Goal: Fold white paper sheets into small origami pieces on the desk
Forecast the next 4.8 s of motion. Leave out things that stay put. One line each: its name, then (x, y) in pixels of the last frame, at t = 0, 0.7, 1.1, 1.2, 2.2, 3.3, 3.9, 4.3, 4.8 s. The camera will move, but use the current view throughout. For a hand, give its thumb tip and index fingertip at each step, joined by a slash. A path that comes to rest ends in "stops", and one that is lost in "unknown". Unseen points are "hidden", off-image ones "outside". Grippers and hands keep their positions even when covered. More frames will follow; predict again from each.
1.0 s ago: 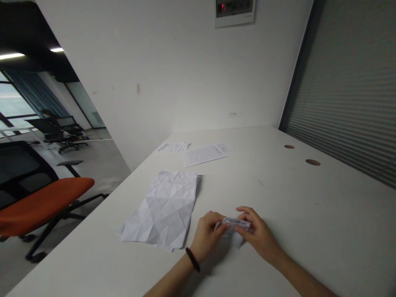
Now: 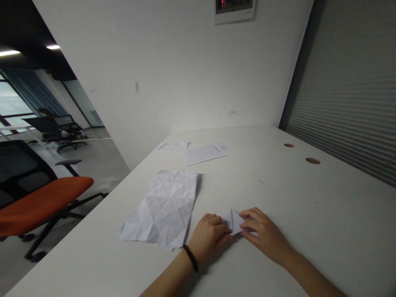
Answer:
small white origami paper boat: (233, 222) (238, 224) (238, 220) (236, 219) (234, 225) (237, 230) (231, 226) (236, 221) (235, 230)
left hand: (231, 237)/(232, 235) (229, 231)/(234, 217) (229, 227)/(233, 217) (228, 227)/(236, 214) (230, 237)/(231, 229) (227, 230)/(232, 217) (231, 227)/(233, 221) (234, 222)/(232, 223) (233, 235)/(234, 234)
right hand: (243, 232)/(240, 232) (238, 229)/(232, 219) (235, 226)/(233, 212) (236, 224)/(233, 211) (244, 231)/(235, 226) (238, 226)/(231, 220) (236, 228)/(236, 220) (233, 225)/(236, 223) (243, 233)/(235, 235)

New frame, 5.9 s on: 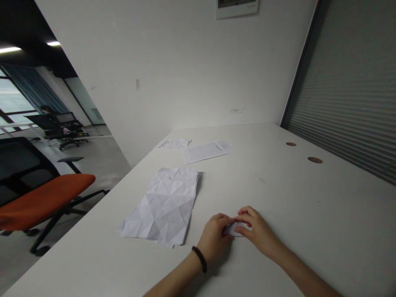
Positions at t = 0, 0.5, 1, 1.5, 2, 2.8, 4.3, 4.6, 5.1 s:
small white origami paper boat: (238, 229) (237, 229) (238, 228) (238, 226) (235, 228) (233, 217) (270, 191) stops
left hand: (231, 236)/(239, 223) (229, 233)/(234, 220) (232, 234)/(237, 219) (232, 229)/(233, 227) (228, 225)/(231, 226) (215, 213)/(214, 216) (194, 210)/(187, 195) (191, 210)/(187, 196) (190, 212)/(185, 196)
right hand: (236, 228)/(233, 222) (237, 231)/(235, 225) (233, 231)/(237, 227) (236, 229)/(234, 224) (238, 226)/(233, 227) (248, 215)/(249, 217) (282, 196)/(278, 189) (279, 197)/(275, 190) (277, 197)/(273, 191)

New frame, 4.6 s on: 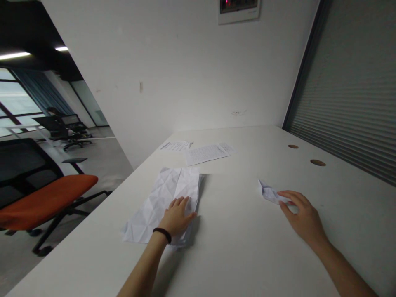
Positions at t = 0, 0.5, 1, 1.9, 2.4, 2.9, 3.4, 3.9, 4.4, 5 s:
creased white paper sheet: (167, 204) (168, 204) (169, 203) (167, 205) (166, 207) (167, 211) (166, 211) (166, 210) (169, 184) (241, 221)
left hand: (193, 213)/(189, 198) (191, 215)/(186, 198) (187, 217)/(186, 200) (193, 211)/(184, 201) (193, 225)/(183, 200) (172, 258)/(182, 225) (173, 253)/(183, 225) (178, 249)/(184, 245) (165, 197)/(167, 197) (236, 236)/(242, 225)
right hand: (282, 201)/(278, 194) (280, 201)/(275, 195) (279, 202)/(274, 196) (261, 217)/(256, 218) (262, 216)/(257, 218) (261, 217)/(257, 219) (261, 217)/(257, 219) (262, 218)/(257, 219) (260, 216)/(255, 215) (262, 217)/(251, 203)

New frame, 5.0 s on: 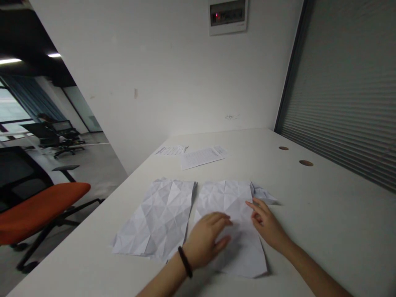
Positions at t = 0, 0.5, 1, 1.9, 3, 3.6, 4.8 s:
creased white paper sheet: (230, 223) (227, 232) (227, 231) (223, 216) (223, 216) (225, 215) (230, 228)
left hand: (228, 239)/(234, 227) (196, 230)/(207, 217) (194, 220)/(204, 216) (186, 201)/(197, 201) (224, 244)/(224, 218) (216, 225)/(218, 220) (232, 247)/(230, 219)
right hand: (254, 218)/(244, 205) (250, 227)/(240, 216) (254, 224)/(246, 213) (253, 217)/(248, 218) (239, 237)/(234, 213) (259, 225)/(244, 216) (245, 223)/(239, 222)

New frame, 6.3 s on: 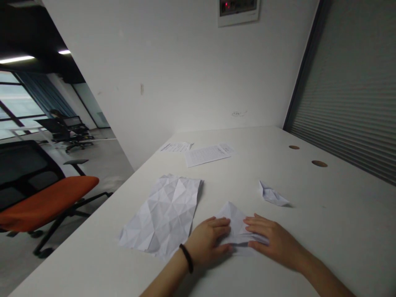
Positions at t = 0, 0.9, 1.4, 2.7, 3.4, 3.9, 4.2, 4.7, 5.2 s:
creased white paper sheet: (237, 229) (237, 236) (234, 245) (237, 222) (239, 220) (239, 227) (240, 233) (242, 229) (242, 232)
left hand: (232, 251)/(235, 231) (222, 236)/(231, 218) (220, 235)/(220, 201) (231, 247)/(235, 234) (230, 245)/(235, 221) (228, 233)/(235, 227) (229, 233)/(232, 211) (220, 225)/(236, 216) (236, 247)/(241, 228)
right hand: (250, 246)/(243, 230) (249, 235)/(245, 221) (250, 230)/(246, 207) (258, 234)/(244, 228) (254, 220)/(248, 222) (241, 238)/(239, 221) (256, 230)/(244, 224) (259, 233)/(241, 215) (257, 241)/(238, 228)

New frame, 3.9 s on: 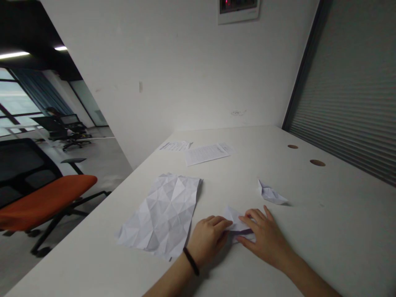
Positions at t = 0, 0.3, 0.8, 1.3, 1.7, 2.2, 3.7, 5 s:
creased white paper sheet: (238, 225) (239, 231) (241, 227) (240, 230) (239, 233) (240, 234) (229, 223) (239, 229)
left hand: (227, 232)/(234, 225) (228, 232)/(231, 210) (219, 224)/(235, 215) (234, 245)/(240, 226) (235, 238)/(236, 221) (230, 229)/(234, 218) (225, 229)/(224, 207) (234, 243)/(242, 241)
right hand: (240, 237)/(238, 220) (255, 228)/(243, 223) (258, 231)/(240, 213) (256, 239)/(237, 226) (248, 246)/(233, 229) (239, 235)/(235, 223) (237, 247)/(231, 212) (248, 242)/(235, 231)

